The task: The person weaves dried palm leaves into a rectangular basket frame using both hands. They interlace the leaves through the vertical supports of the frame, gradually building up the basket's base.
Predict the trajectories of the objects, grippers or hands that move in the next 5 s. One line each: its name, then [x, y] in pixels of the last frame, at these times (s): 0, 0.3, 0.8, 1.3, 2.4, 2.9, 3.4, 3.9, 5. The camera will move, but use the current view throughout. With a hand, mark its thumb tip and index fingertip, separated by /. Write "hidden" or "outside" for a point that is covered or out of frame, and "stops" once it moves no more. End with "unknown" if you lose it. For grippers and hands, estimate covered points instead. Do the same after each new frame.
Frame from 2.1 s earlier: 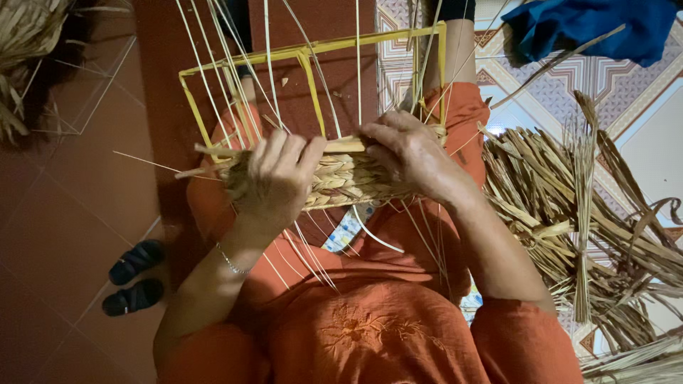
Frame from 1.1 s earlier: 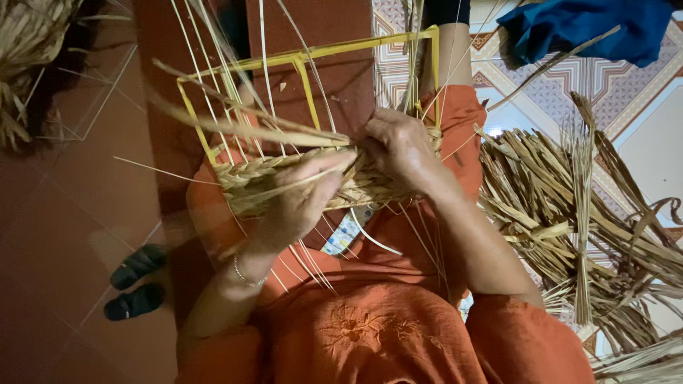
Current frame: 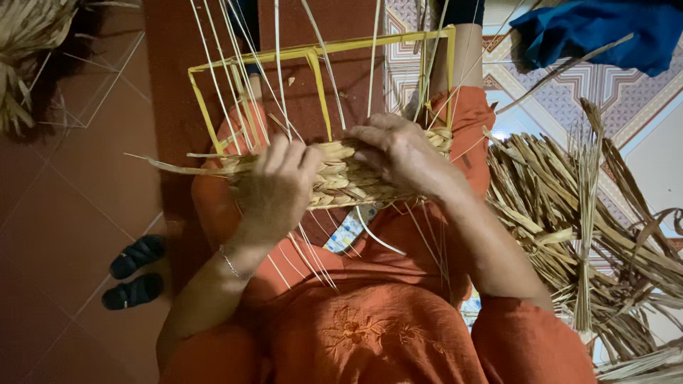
partly woven basket with yellow frame: [329, 144] [333, 144] [336, 141] [337, 140] [333, 150] [334, 151] [333, 145] [330, 145] [350, 135]
left hand: [318, 154]/[316, 150] [346, 152]/[348, 143] [330, 156]/[345, 160] [315, 155]/[314, 154] [325, 124]/[330, 109] [329, 123]/[321, 114] [260, 156]/[259, 151] [198, 149]/[209, 129] [244, 182]/[200, 161]
right hand: [361, 148]/[354, 132] [365, 136]/[375, 135] [360, 128]/[356, 123] [356, 129]/[365, 135] [346, 124]/[352, 111] [341, 139]/[330, 132] [461, 133]/[466, 120] [434, 136]/[443, 111] [427, 111]/[436, 94]

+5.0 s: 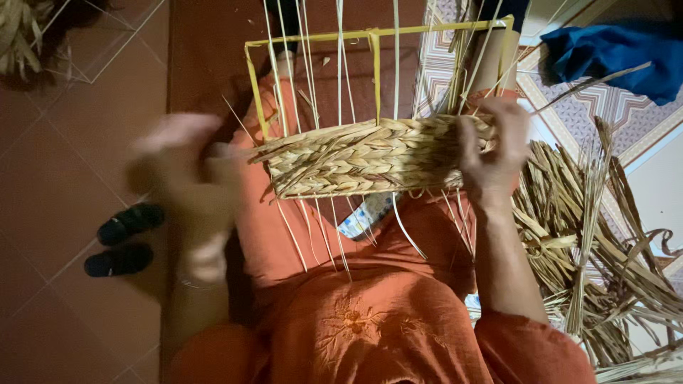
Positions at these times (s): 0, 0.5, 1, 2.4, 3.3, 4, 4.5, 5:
partly woven basket with yellow frame: [379, 128] [374, 133] [373, 127] [387, 136] [366, 129] [366, 129] [366, 127] [350, 123]
dried palm leaf strip: hidden hidden hidden hidden [424, 162] [322, 178] [311, 153] [396, 152]
left hand: [271, 162]/[231, 135] [305, 142]/[311, 130] [332, 100]/[338, 117] [306, 147]/[302, 148] [408, 162]/[415, 156] [85, 129]/[142, 145] [197, 114]/[207, 121] [326, 127]/[322, 121]
right hand: [462, 114]/[474, 98] [367, 136]/[364, 125] [366, 120]/[363, 128] [557, 189]/[569, 183] [438, 178]/[439, 177] [403, 204]/[397, 200] [366, 148]/[366, 137] [349, 134]/[357, 130]

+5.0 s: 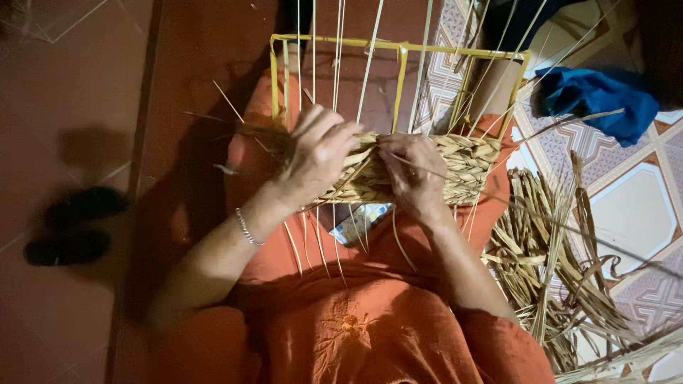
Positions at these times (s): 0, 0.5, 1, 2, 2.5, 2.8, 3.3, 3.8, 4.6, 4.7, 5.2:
partly woven basket with yellow frame: [393, 137] [396, 137] [398, 139] [403, 142] [402, 142] [402, 144] [402, 140] [400, 147] [404, 144] [404, 143] [408, 139]
dried palm leaf strip: [427, 171] [391, 108] [341, 133] [283, 112] [279, 134] [320, 162] [326, 102] [329, 100] [234, 123] [235, 134] [293, 139]
left hand: [358, 134]/[356, 127] [371, 164]/[361, 146] [304, 126]/[311, 120] [313, 139]/[340, 149] [317, 179]/[309, 163] [309, 166]/[298, 161] [329, 156]/[333, 148] [333, 111]/[335, 108] [315, 144]/[309, 130] [312, 150]/[306, 141] [312, 182]/[300, 155]
right hand: [380, 145]/[392, 142] [384, 125]/[391, 115] [368, 142]/[365, 132] [363, 132]/[360, 137] [367, 130]/[371, 102] [356, 138]/[343, 127] [356, 133]/[364, 139] [359, 139]/[367, 137] [342, 145]/[350, 145] [341, 132]/[353, 141] [345, 122]/[353, 99]

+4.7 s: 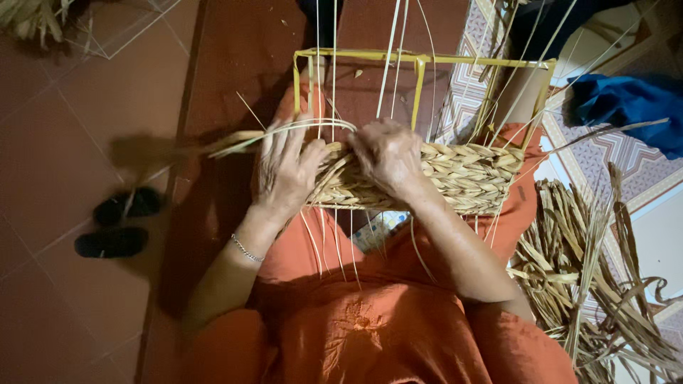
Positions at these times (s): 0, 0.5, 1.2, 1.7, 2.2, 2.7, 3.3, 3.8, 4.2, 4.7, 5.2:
partly woven basket with yellow frame: [416, 144] [421, 139] [418, 145] [423, 144] [425, 144] [413, 141] [402, 140] [416, 138] [394, 129] [462, 131] [420, 123]
dried palm leaf strip: [251, 135] [306, 140] hidden hidden hidden hidden hidden hidden hidden hidden hidden
long dried palm leaf strip: hidden hidden hidden hidden hidden hidden hidden hidden hidden [576, 238] [187, 174]
left hand: [324, 150]/[319, 142] [325, 182]/[313, 155] [340, 154]/[341, 154] [314, 147]/[331, 153] [314, 150]/[309, 142] [299, 136]/[293, 130] [300, 142]/[302, 132] [300, 143]/[297, 134] [303, 147]/[302, 133] [440, 217]/[452, 191] [141, 149]/[139, 135]
right hand: [353, 134]/[366, 142] [358, 123]/[365, 101] [358, 140]/[365, 147] [349, 137]/[353, 135] [343, 131]/[354, 143] [506, 184]/[511, 175] [501, 171]/[505, 162] [526, 190]/[539, 180] [576, 245]/[583, 244] [489, 226]/[498, 212] [395, 165]/[398, 155]

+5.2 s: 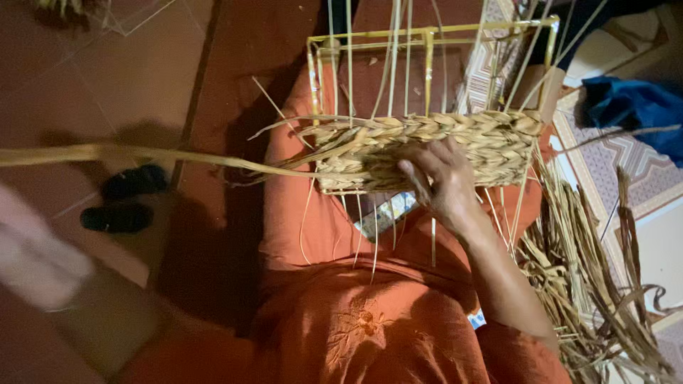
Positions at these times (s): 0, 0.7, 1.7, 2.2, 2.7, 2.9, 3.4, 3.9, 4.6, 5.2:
partly woven basket with yellow frame: [427, 119] [417, 120] [409, 123] [417, 124] [413, 124] [414, 124] [417, 127] [420, 120] [418, 127] [433, 121]
long dried palm leaf strip: [192, 157] [253, 135] [284, 146] [304, 130] [317, 91] [287, 114] [226, 155] [286, 154] [287, 87] [319, 58]
left hand: [148, 124]/[147, 110] [335, 128]/[330, 121] [293, 161]/[289, 158] [290, 145]/[281, 135] [323, 101]/[320, 98] [264, 116]/[284, 122] [297, 161]/[275, 123] [297, 191]/[280, 176] [291, 137]/[283, 128] [317, 148]/[324, 144]
right hand: [400, 162]/[404, 152] [363, 132]/[364, 132] [336, 155]/[313, 131] [334, 142]/[329, 137] [337, 139]/[341, 138] [332, 132]/[327, 134] [324, 148]/[323, 145] [338, 123]/[323, 114] [317, 135]/[320, 122] [297, 145]/[319, 140]

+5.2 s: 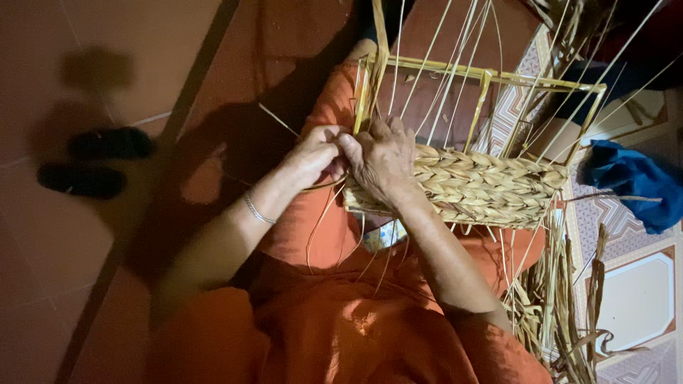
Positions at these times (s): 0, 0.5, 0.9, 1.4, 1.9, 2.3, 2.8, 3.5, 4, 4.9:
partly woven basket with yellow frame: [466, 151] [452, 143] [449, 148] [451, 143] [457, 139] [456, 136] [451, 147] [407, 140] stops
long dried palm leaf strip: [380, 59] [373, 55] [373, 55] [316, 122] [319, 111] [299, 108] [273, 133] hidden hidden hidden
small bundle of thin pale sticks: [550, 299] [550, 299] [550, 299] [550, 299] [550, 299] [550, 299] [550, 299] [550, 299] outside outside
left hand: [345, 145]/[353, 143] [325, 132]/[310, 114] [319, 137]/[317, 127] [293, 119]/[304, 119] [296, 105]/[302, 111] [265, 101]/[269, 108] [202, 136]/[197, 128] [324, 136]/[320, 121] [364, 174]/[364, 160] [509, 169]/[520, 151]
right hand: [341, 141]/[358, 141] [458, 152]/[457, 145] [536, 179]/[558, 169] [537, 178]/[553, 166] [539, 175]/[554, 165] [541, 171]/[557, 159] [543, 177]/[561, 164] [532, 265]/[529, 260] [571, 304]/[578, 302] [520, 289]/[525, 278]

